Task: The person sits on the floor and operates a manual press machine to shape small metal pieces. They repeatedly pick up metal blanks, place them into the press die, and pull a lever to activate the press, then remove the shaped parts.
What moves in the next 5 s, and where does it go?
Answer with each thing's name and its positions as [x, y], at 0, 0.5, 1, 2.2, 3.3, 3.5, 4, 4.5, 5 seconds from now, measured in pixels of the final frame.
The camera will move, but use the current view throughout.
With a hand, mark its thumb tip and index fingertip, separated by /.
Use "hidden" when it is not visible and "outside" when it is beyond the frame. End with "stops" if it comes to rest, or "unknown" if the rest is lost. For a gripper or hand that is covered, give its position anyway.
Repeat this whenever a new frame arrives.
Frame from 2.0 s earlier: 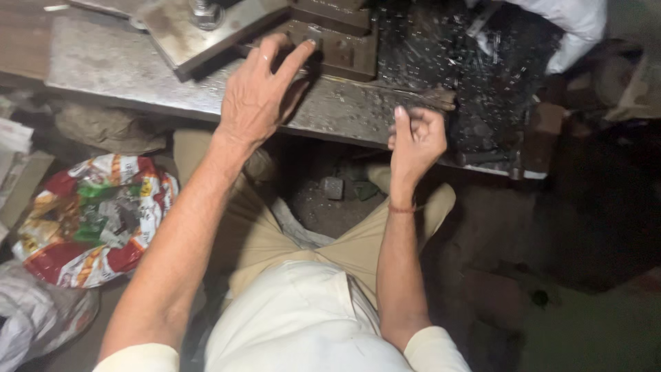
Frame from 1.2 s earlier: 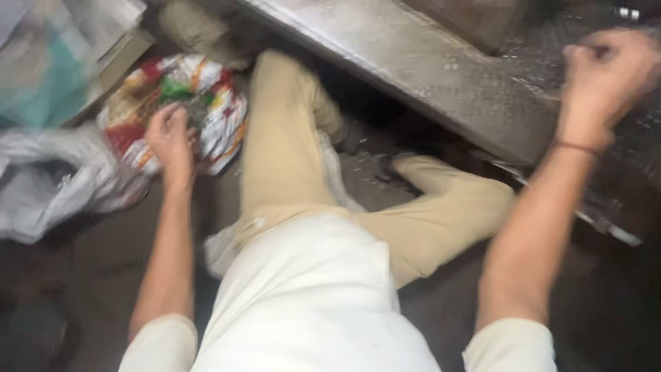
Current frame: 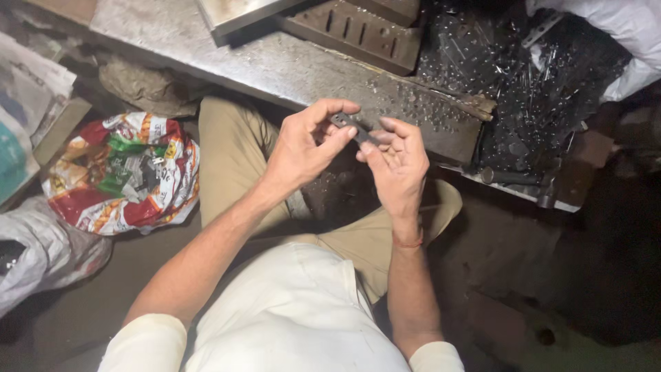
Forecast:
small flat metal strip with holes: [354, 129] [439, 13] outside outside [336, 49] [362, 22] outside outside outside
left hand: [352, 133]/[353, 109] [331, 53]/[327, 17] [314, 37]/[309, 15] [306, 41]/[300, 16] [320, 61]/[323, 45] [320, 55]/[312, 14] [316, 51]/[311, 18] [317, 46]/[311, 15] [327, 65]/[330, 31]
right hand: [368, 143]/[379, 128] [432, 58]/[441, 40] outside [412, 23]/[416, 19] [356, 73]/[361, 54] [386, 52]/[402, 44] outside outside outside/[402, 7]

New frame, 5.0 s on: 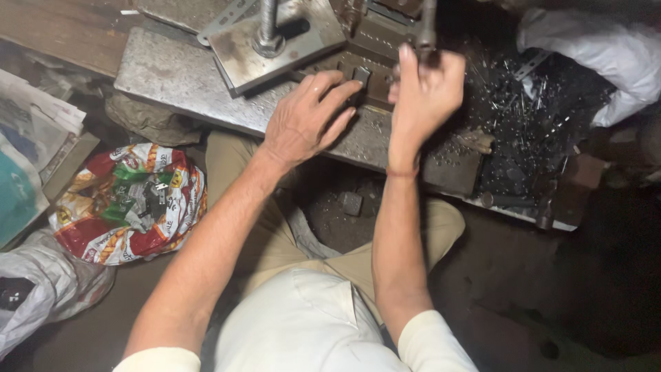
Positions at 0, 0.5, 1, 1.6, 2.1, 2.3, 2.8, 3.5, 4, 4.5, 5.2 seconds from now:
small flat metal strip with holes: [359, 79] [369, 117] [136, 226] [136, 204] hidden hidden hidden hidden hidden hidden hidden
small flat metal strip with holes: hidden hidden [495, 131] [437, 205] [390, 214] [384, 205] [463, 47] [410, 52] [367, 125] [402, 40] [392, 24]
left hand: [350, 111]/[355, 83] [342, 124]/[347, 113] [142, 224]/[141, 218] [134, 198]/[113, 201] [373, 197]/[376, 181] [370, 189]/[373, 176] [346, 106]/[343, 91] [339, 106]/[336, 92] [344, 119]/[348, 103] [345, 115]/[342, 86] [342, 111]/[339, 85]
right hand: [405, 48]/[420, 56] [472, 142]/[475, 138] [471, 118]/[480, 111] [438, 184]/[446, 178] [374, 215]/[375, 200] [372, 212]/[375, 194] [459, 51]/[465, 31] [421, 61]/[427, 57] [367, 129]/[370, 114] [416, 61]/[428, 61] [407, 33]/[425, 34]

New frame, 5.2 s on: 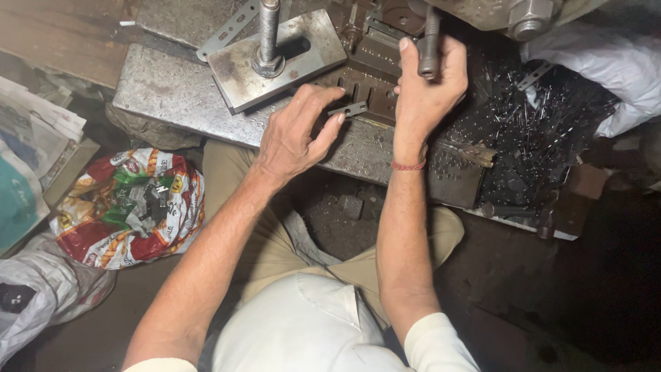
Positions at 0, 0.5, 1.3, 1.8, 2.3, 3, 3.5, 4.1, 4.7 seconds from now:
small flat metal strip with holes: [349, 110] [349, 113] [368, 127] [312, 159] hidden hidden hidden hidden hidden
small flat metal strip with holes: [390, 32] [376, 91] stops
small flat metal strip with holes: hidden hidden hidden [462, 153] [353, 216] [412, 139] [463, 75] [401, 69] [360, 124]
left hand: [340, 117]/[337, 91] [342, 122]/[342, 96] [350, 129]/[358, 123] [295, 172]/[291, 166] [203, 200]/[184, 184] [340, 149]/[337, 126] [329, 120]/[323, 112] [328, 117]/[326, 103] [336, 127]/[336, 106]
right hand: [407, 40]/[425, 41] [404, 68]/[447, 56] [481, 126]/[480, 112] [456, 169]/[461, 163] [360, 222]/[361, 205] [409, 166]/[417, 143] [449, 96]/[454, 63] [417, 84]/[418, 73] [377, 129]/[384, 116]

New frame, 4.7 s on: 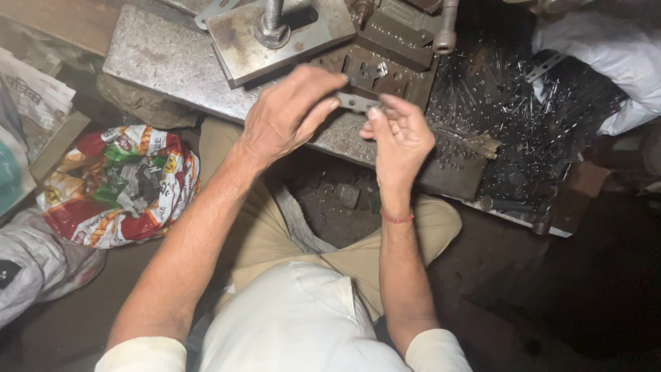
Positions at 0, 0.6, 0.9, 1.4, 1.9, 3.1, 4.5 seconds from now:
small flat metal strip with holes: [380, 72] [380, 72] [380, 72] [380, 72] [380, 72] [100, 205] hidden
small flat metal strip with holes: [358, 103] [404, 17] [398, 11] [399, 4] hidden hidden hidden
left hand: [334, 104]/[336, 81] [325, 95]/[325, 81] [326, 95]/[324, 82] [326, 95]/[325, 80] [323, 99]/[342, 75] [105, 200]/[102, 195] [332, 106]/[326, 83]
right hand: [375, 110]/[383, 97] [429, 37]/[441, 40] [424, 24]/[432, 30] [409, 13]/[430, 18] [436, 120]/[450, 126] [485, 101]/[487, 90] [443, 88]/[459, 62]

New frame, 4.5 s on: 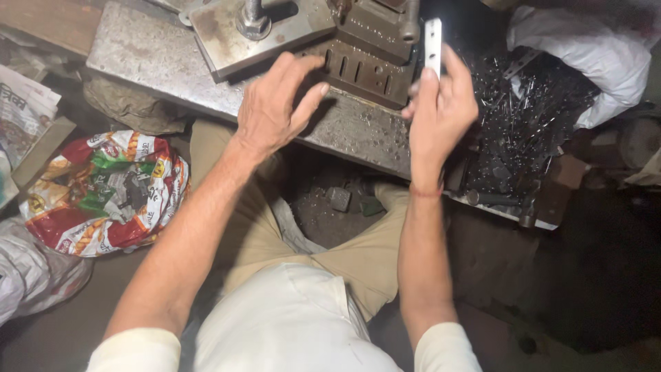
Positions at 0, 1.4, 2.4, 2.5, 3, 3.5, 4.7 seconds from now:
small flat metal strip with holes: hidden [356, 56] [356, 56] [356, 56] [356, 56] [356, 56] [124, 187]
small flat metal strip with holes: [433, 49] [347, 104] [390, 2] outside [370, 4] hidden hidden
left hand: [325, 88]/[319, 65] [328, 104]/[330, 87] [327, 96]/[322, 70] [327, 96]/[323, 69] [325, 96]/[321, 72] [325, 88]/[342, 56] [135, 185]/[120, 174]
right hand: [431, 70]/[444, 45] [350, 114]/[357, 97] [409, 10]/[415, 17] [403, 12]/[412, 9] [389, 4]/[407, 18] [431, 141]/[445, 144] [446, 143]/[455, 139]

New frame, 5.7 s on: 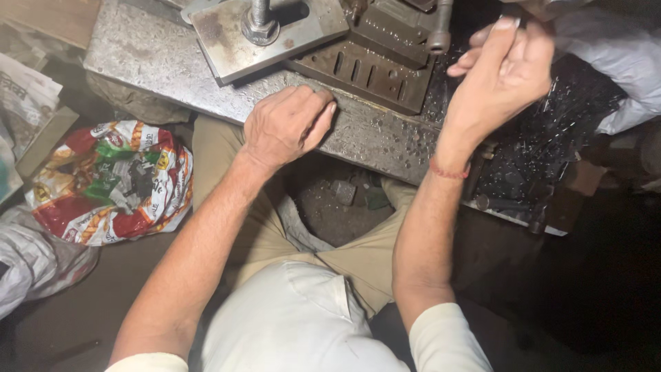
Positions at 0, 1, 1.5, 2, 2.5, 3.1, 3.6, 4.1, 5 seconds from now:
small flat metal strip with holes: hidden hidden [365, 75] [365, 75] [365, 75] [365, 75] [365, 75] [369, 80] [111, 203]
small flat metal strip with holes: [510, 21] [492, 32] [413, 14] [354, 115] [398, 48] [396, 9] [394, 7] hidden hidden
left hand: [331, 107]/[327, 98] [327, 113]/[322, 106] [329, 112]/[321, 106] [333, 120]/[333, 103] [336, 120]/[330, 86] [333, 113]/[331, 87] [334, 114]/[332, 90] [336, 110]/[355, 80] [116, 204]/[105, 197]
right hand: [488, 30]/[510, 1] [474, 48]/[493, 26] [438, 37]/[439, 27] [363, 120]/[363, 106] [420, 69]/[433, 68] [416, 21]/[424, 21] [405, 9]/[412, 21] [439, 139]/[446, 143] [478, 173]/[487, 169]

